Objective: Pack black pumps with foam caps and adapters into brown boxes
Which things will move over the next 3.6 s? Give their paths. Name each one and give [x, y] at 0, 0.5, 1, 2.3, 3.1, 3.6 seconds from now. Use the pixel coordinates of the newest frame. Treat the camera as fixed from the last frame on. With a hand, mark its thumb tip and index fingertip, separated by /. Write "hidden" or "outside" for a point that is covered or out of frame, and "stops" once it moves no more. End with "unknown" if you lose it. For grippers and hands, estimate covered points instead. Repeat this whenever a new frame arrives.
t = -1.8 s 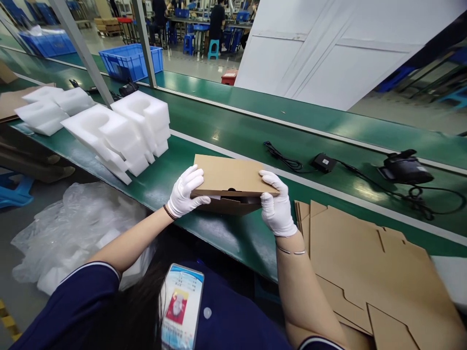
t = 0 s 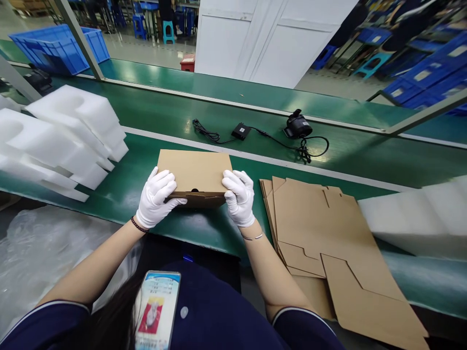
brown cardboard box, packed: [194, 177] [202, 175] hidden [302, 169] [308, 127] [276, 95]
left hand: [187, 199]/[178, 189] [190, 187]/[187, 180] [184, 182]/[180, 195] [207, 187]/[211, 184] [212, 179]/[214, 171] [202, 183]/[201, 173]
right hand: [224, 193]/[220, 182] [212, 190]/[217, 181] [201, 185]/[202, 196] [208, 186]/[229, 178] [212, 175]/[211, 168] [235, 156]/[243, 148]

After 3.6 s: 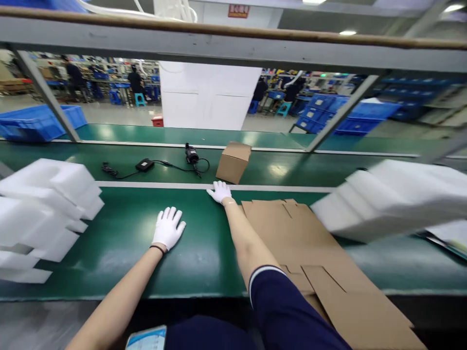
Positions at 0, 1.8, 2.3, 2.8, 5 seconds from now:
brown folding cardboard box: [306, 258] [204, 270] [192, 275] [188, 279] [178, 208]
left hand: [183, 223]/[181, 213] [170, 211]/[160, 198] [175, 227]/[174, 223] unknown

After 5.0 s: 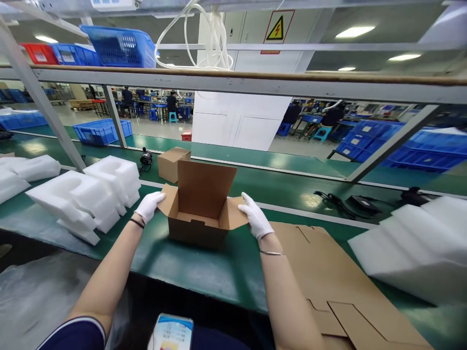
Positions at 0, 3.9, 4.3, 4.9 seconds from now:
brown folding cardboard box: [202, 209] [206, 208] [207, 205] [181, 197]
black power adapter with cable: [363, 206] [363, 206] [363, 206] [261, 184]
white foam cap with oval hole: [445, 214] [349, 275] [352, 277] [357, 281]
right hand: [235, 204]/[238, 194] [326, 276]/[341, 273] [254, 205]/[259, 201] [250, 188]/[250, 187]

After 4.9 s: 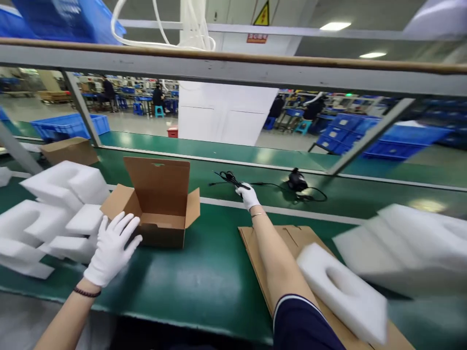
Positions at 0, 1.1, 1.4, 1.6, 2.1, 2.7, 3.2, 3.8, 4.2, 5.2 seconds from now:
black pump: [296, 181] [296, 181] [274, 166] [270, 165] [272, 161] [151, 304] [148, 322] [145, 288] [150, 287] [133, 293]
black power adapter with cable: [245, 187] [232, 224] stops
white foam cap with oval hole: [341, 292] [341, 292] [341, 292] [341, 292] [341, 292] [341, 292] [279, 286] [187, 278] [188, 282] [188, 269]
white foam cap with U-shaped notch: [82, 231] [82, 231] [82, 231] [82, 231] [82, 231] [82, 231] [82, 231] [82, 231] [82, 231] [94, 235]
left hand: [138, 235]/[139, 221] [172, 300]/[181, 281] unknown
right hand: [234, 189]/[235, 187] [274, 191]/[277, 187] [267, 176]/[277, 173] [264, 178]/[276, 176] [277, 172]/[271, 170] [205, 303]/[206, 245] unknown

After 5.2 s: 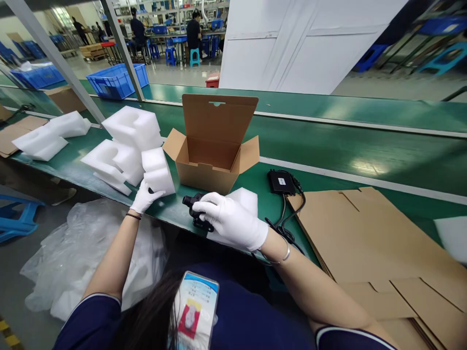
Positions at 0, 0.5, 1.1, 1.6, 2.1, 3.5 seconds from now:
black pump: [201, 211] [194, 209] [203, 212] [205, 226] hidden [206, 219]
white foam cap with oval hole: [239, 209] [233, 203] [233, 214] [231, 201] [229, 196] [235, 215]
white foam cap with U-shaped notch: [157, 172] [179, 199] [187, 197] stops
left hand: [165, 192]/[155, 180] [180, 228]/[184, 212] [171, 196]/[170, 180] [238, 241]/[239, 244] [235, 234]/[245, 229] [269, 206]/[276, 193]
right hand: [204, 214]/[194, 212] [187, 211]/[185, 210] [250, 261]/[249, 243] [233, 258]/[239, 272] [212, 272]/[215, 268] [240, 207]/[231, 196]

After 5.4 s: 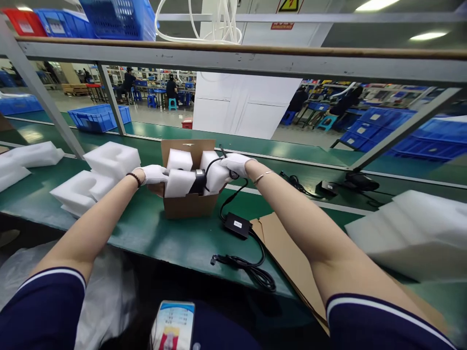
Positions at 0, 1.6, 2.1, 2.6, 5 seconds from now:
black pump: [197, 181] [191, 188] [191, 188] [191, 188] hidden
black power adapter with cable: [237, 225] [238, 227] [232, 231] [226, 251] [196, 202]
white foam cap with oval hole: [215, 170] [205, 181] [205, 181] [205, 181] hidden
white foam cap with U-shaped notch: [179, 173] [177, 186] stops
right hand: [216, 165]/[216, 165] [256, 267]/[254, 257] [247, 271]/[248, 273] [242, 264]/[235, 240] unknown

